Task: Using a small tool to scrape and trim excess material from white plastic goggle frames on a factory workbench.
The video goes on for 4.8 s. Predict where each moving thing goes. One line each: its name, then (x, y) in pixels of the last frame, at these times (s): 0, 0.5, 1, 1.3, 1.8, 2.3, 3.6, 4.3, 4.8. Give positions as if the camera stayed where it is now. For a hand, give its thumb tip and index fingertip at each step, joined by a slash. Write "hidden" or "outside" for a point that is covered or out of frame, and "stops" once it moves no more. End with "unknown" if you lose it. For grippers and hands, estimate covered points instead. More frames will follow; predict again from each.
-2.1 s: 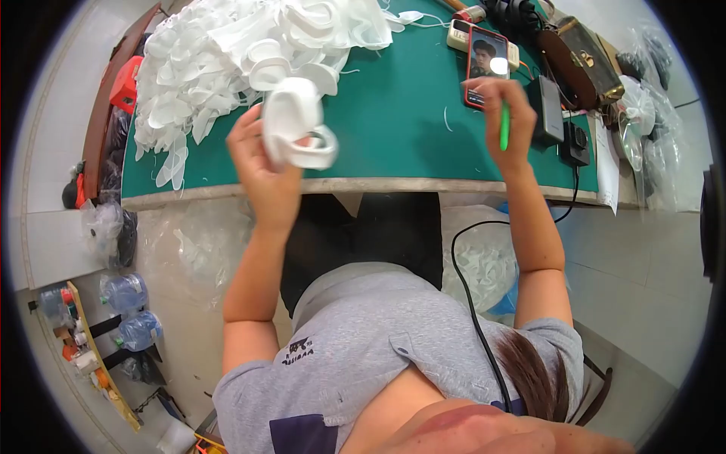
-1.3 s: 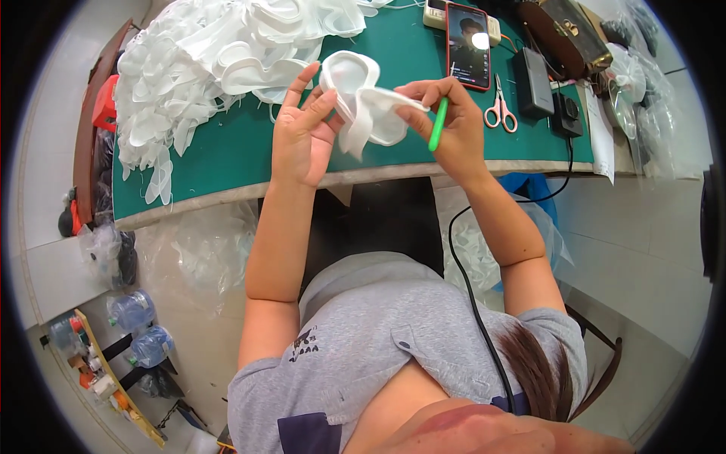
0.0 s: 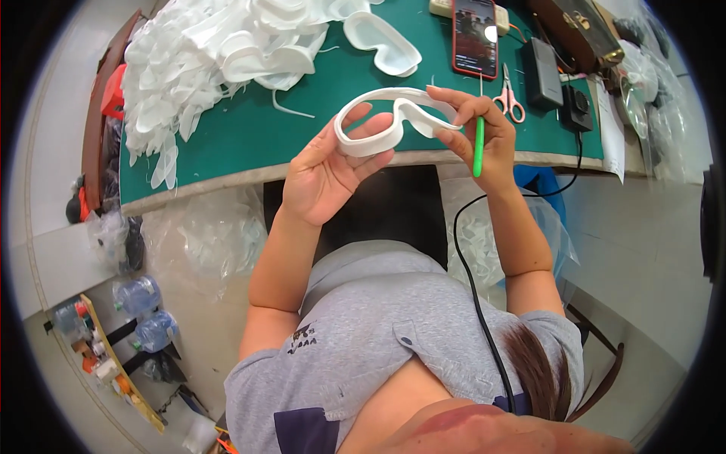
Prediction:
green-handled trimming tool: (480, 136) (452, 157) (408, 154) (423, 152) (469, 117) (448, 130) (557, 205) (571, 236) (477, 121)
white plastic goggle frame: (395, 118) (358, 148) (346, 141) (342, 144) (315, 137) (344, 136) (437, 178) hidden hidden
white plastic goggle frame: (382, 44) (382, 44) (382, 44) (382, 44) (382, 44) (382, 44) (382, 44) (369, 46) (360, 100)
left hand: (322, 125)/(362, 106) (325, 131)/(348, 118) (329, 122)/(344, 113) (319, 118)/(337, 110) (281, 118)/(285, 98) (273, 119)/(293, 112) (337, 128)/(351, 129) (345, 37)/(347, 35) (323, 99)/(332, 82)
right hand: (439, 135)/(458, 121) (408, 147)/(437, 143) (366, 150)/(402, 142) (380, 142)/(416, 139) (438, 101)/(465, 106) (412, 132)/(433, 132) (511, 190)/(543, 200) (549, 231)/(567, 233) (425, 109)/(419, 100)

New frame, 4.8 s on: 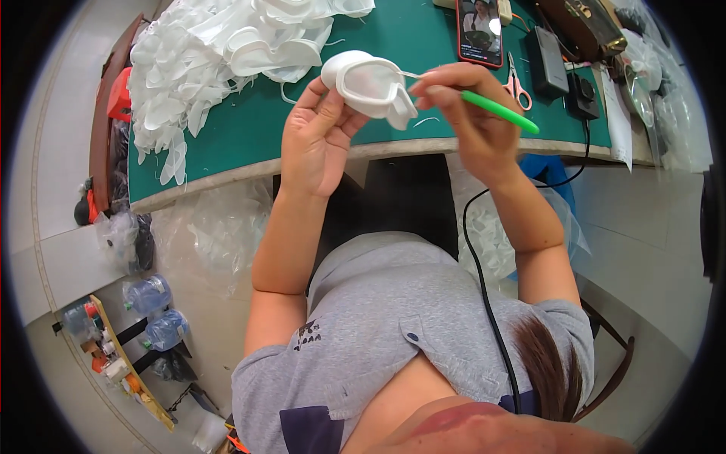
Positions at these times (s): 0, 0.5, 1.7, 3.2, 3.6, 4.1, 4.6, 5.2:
green-handled trimming tool: (485, 104) (433, 128) (456, 28) (407, 101) (420, 92) (438, 83) (406, 122) (433, 114)
white plastic goggle frame: (369, 87) (360, 89) (406, 126) (366, 127) (365, 131) (363, 115) (365, 117) (339, 128)
translucent plastic offcut: hidden hidden (366, 67) hidden hidden (335, 75) (364, 94) (400, 121)
left hand: (332, 87)/(341, 71) (334, 103)/(336, 85) (325, 91)/(395, 101) (331, 85)/(378, 89) (341, 93)/(367, 103) (337, 106)/(361, 89) (333, 91)/(357, 90) (312, 92)/(338, 94)
right hand: (434, 94)/(428, 85) (386, 120)/(385, 108) (430, 32)/(405, 35) (373, 101)/(372, 89) (379, 89)/(388, 77) (398, 65)/(399, 80) (385, 116)/(394, 112) (401, 109)/(414, 105)

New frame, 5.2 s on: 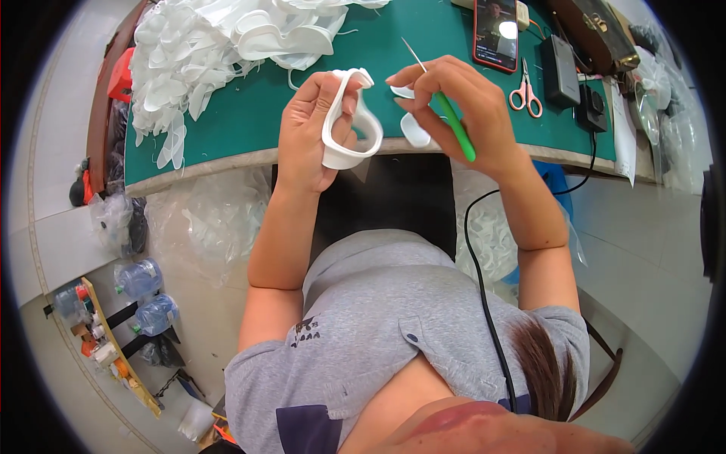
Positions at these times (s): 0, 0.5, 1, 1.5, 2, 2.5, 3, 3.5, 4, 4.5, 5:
green-handled trimming tool: (448, 113) (399, 163) (459, 142) (485, 93) (492, 85) (510, 95) (515, 100) (609, 197) (585, 253) (586, 229) (569, 192)
white plastic goggle frame: (351, 120) (354, 135) (352, 129) (340, 128) (394, 108) (404, 108) (413, 102) (535, 194) hidden hidden hidden
translucent plastic offcut: (412, 118) (411, 117) (411, 115) (416, 113) (416, 113) (416, 113) (416, 113) (416, 113) (438, 112) (385, 74) hidden
left hand: (323, 80)/(350, 84) (348, 87)/(375, 91) (339, 85)/(361, 99) (330, 82)/(352, 97) (304, 81)/(349, 96) (318, 104)/(338, 94) (324, 103)/(340, 91) (409, 132)/(403, 91) (442, 102)/(442, 94) (371, 59)/(378, 52) (193, 34)/(182, 24)
right hand: (414, 105)/(429, 103) (370, 154)/(374, 136) (416, 107)/(450, 122) (452, 89)/(469, 91) (464, 77)/(468, 83) (481, 84)/(493, 91) (489, 87)/(500, 93) (575, 183)/(597, 194) (564, 247)/(581, 249) (560, 216)/(580, 221) (539, 178)/(563, 183)

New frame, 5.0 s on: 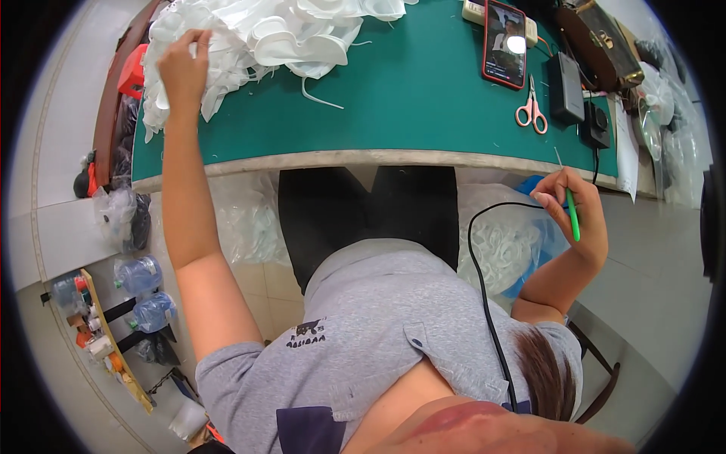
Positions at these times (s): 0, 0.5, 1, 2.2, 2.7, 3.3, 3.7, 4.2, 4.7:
green-handled trimming tool: (571, 207) (511, 155) (481, 136) (570, 72) (538, 80) (485, 106) (532, 39) (482, 57) (478, 117)
white plastic goggle frame: (301, 49) (353, 86) (393, 108) (381, 127) (419, 138) (414, 126) (409, 118) (388, 106) (393, 105)
translucent plastic offcut: hidden hidden hidden (458, 59) (428, 68) (449, 99) (394, 90) (289, 86) (289, 86)
left hand: (208, 36)/(197, 25) (340, 78)/(340, 60) (376, 115)/(378, 91) (312, 113)/(361, 107) (384, 96)/(416, 108) (392, 113)/(424, 131) (349, 96)/(388, 87) (308, 92)/(366, 64) (295, 97)/(366, 56)
right hand: (542, 193)/(565, 198) (473, 138)/(494, 147) (428, 130)/(425, 116) (541, 44)/(529, 40) (489, 68)/(476, 57) (453, 78)/(455, 77) outside (449, 38)/(428, 57) (447, 109)/(437, 118)

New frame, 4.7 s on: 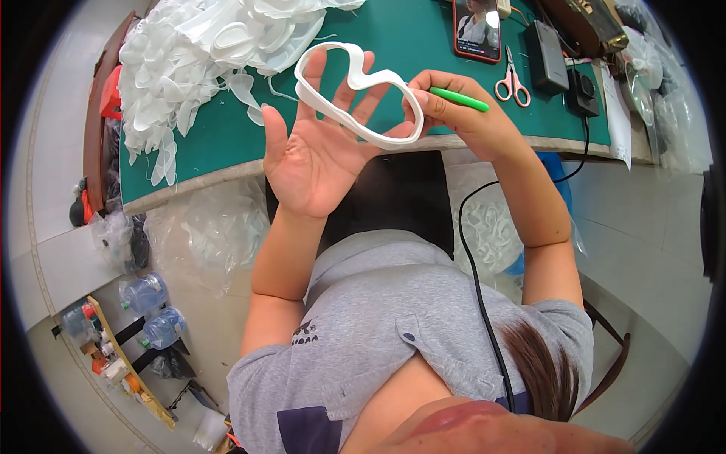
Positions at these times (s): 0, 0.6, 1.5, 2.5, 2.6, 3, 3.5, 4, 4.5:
green-handled trimming tool: (450, 96) (451, 105) (554, 241) (502, 154) (495, 139) (515, 111) (421, 107) (425, 124) (445, 111)
white plastic goggle frame: (233, 40) (233, 40) (235, 40) (333, 68) (382, 88) (370, 113) (367, 130) (387, 163) (383, 141)
right hand: (416, 92)/(407, 103) (424, 101)/(417, 112) (541, 240)/(545, 235) (471, 142)/(460, 130) (453, 135)/(443, 124) (479, 91)/(472, 87) (393, 102)/(397, 94) (382, 122)/(393, 119) (405, 94)/(412, 92)

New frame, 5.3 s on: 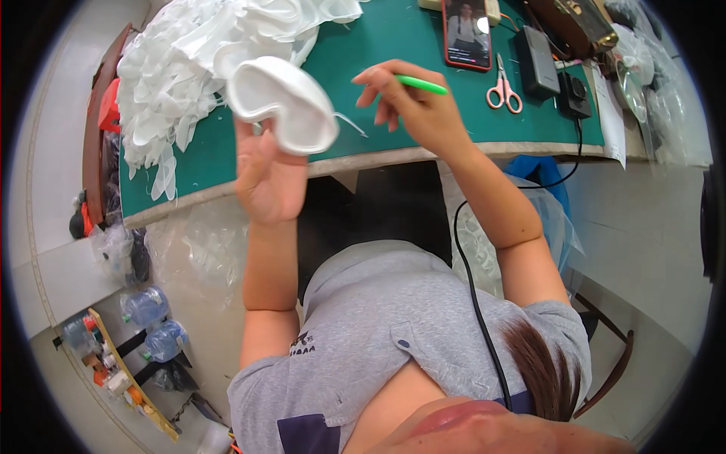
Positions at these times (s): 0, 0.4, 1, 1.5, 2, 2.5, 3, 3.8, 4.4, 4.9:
green-handled trimming tool: (413, 82) (433, 99) (460, 114) (443, 113) (435, 153) (479, 87) (453, 119) (433, 115) stops
white plastic goggle frame: (282, 104) (343, 104) (357, 108) (352, 108) (353, 106) (327, 101) (344, 98) (343, 94) (375, 161) (375, 169)
left hand: (267, 141)/(250, 86) (290, 116)/(311, 88) (332, 125)/(340, 105) (333, 130)/(332, 113) (327, 129)/(329, 111) (289, 124)/(287, 98) (315, 122)/(317, 95) (351, 138)/(337, 91) (374, 144)/(375, 133) (358, 140)/(364, 136)
right hand: (367, 86)/(353, 89) (392, 100)/(385, 78) (409, 115)/(391, 97) (379, 129)/(375, 118) (380, 126)/(378, 117) (436, 91)/(436, 81) (388, 116)/(387, 101) (372, 110)/(369, 98) (386, 116)/(390, 120) (401, 100)/(394, 110)

